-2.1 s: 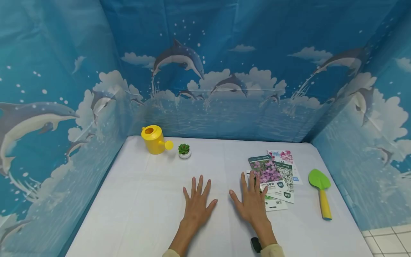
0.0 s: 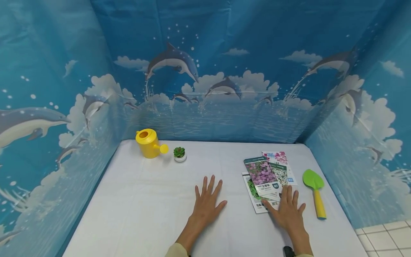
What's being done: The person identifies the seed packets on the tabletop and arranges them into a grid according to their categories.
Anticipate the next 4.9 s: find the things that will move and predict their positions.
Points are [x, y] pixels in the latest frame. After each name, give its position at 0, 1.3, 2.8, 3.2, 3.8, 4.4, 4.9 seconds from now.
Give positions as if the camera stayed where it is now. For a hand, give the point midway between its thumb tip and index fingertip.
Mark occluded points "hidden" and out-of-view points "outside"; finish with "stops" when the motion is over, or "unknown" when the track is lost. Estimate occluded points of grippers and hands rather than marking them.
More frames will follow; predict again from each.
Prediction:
purple flower seed packet: [263, 176] [263, 176] [259, 179] [258, 179] [249, 181] [243, 184] [235, 186]
left hand: [230, 191] [265, 195] [259, 201] [258, 199] [252, 200] [249, 200] [246, 197]

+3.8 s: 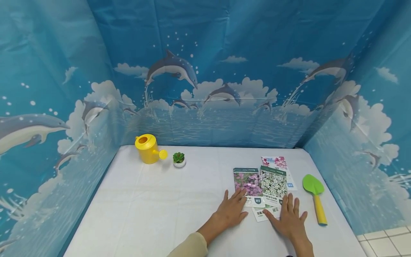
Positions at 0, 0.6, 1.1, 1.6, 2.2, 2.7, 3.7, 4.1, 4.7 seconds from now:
purple flower seed packet: [249, 186] [243, 189] [235, 192] [228, 194] [221, 198] [214, 204] [204, 213] [200, 218] [199, 219]
left hand: [252, 206] [249, 205] [246, 202] [240, 201] [233, 202] [226, 210] [215, 220] [212, 223] [211, 225]

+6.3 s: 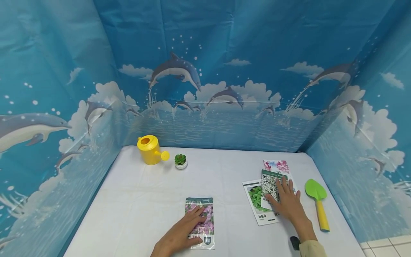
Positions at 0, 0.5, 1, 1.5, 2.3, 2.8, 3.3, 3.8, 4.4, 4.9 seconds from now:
white flower seed packet: [275, 191] [275, 191] [273, 191] [270, 192] [264, 195] [258, 196] [251, 198] [245, 203] [241, 206] [238, 212]
right hand: [277, 187] [276, 188] [274, 190] [270, 191] [264, 193] [258, 195] [252, 197] [246, 200] [242, 205] [238, 211]

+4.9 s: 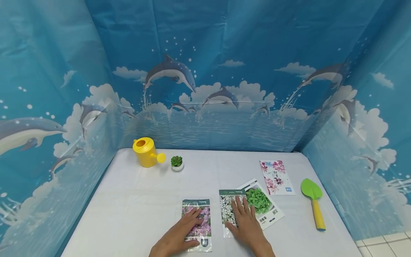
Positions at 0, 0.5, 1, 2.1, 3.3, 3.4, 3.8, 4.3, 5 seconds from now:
white flower seed packet: [234, 213] [232, 218] [230, 225] stops
right hand: [235, 212] [232, 217] [230, 223] [229, 223] [258, 218] [260, 219] [267, 220] [286, 208] [288, 197]

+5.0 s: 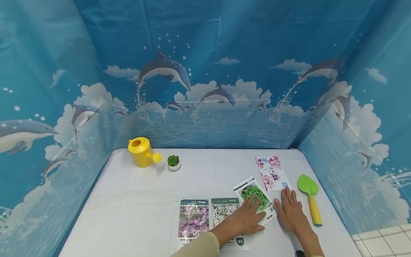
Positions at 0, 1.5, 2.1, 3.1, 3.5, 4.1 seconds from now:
green herb seed packet: [256, 200] [254, 191] [249, 183] [238, 176] [232, 175] [224, 174]
left hand: [272, 220] [268, 207] [261, 198] [250, 189] [243, 186] [234, 185]

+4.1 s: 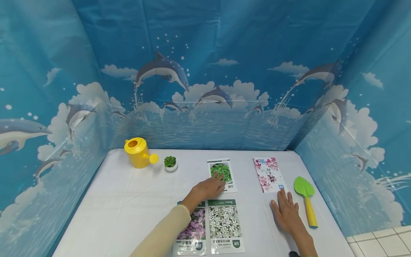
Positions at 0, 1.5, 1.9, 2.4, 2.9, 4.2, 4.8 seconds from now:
green herb seed packet: [222, 175] [200, 178] [196, 180] [192, 180] stops
left hand: [231, 186] [208, 187] [203, 187] [198, 187] stops

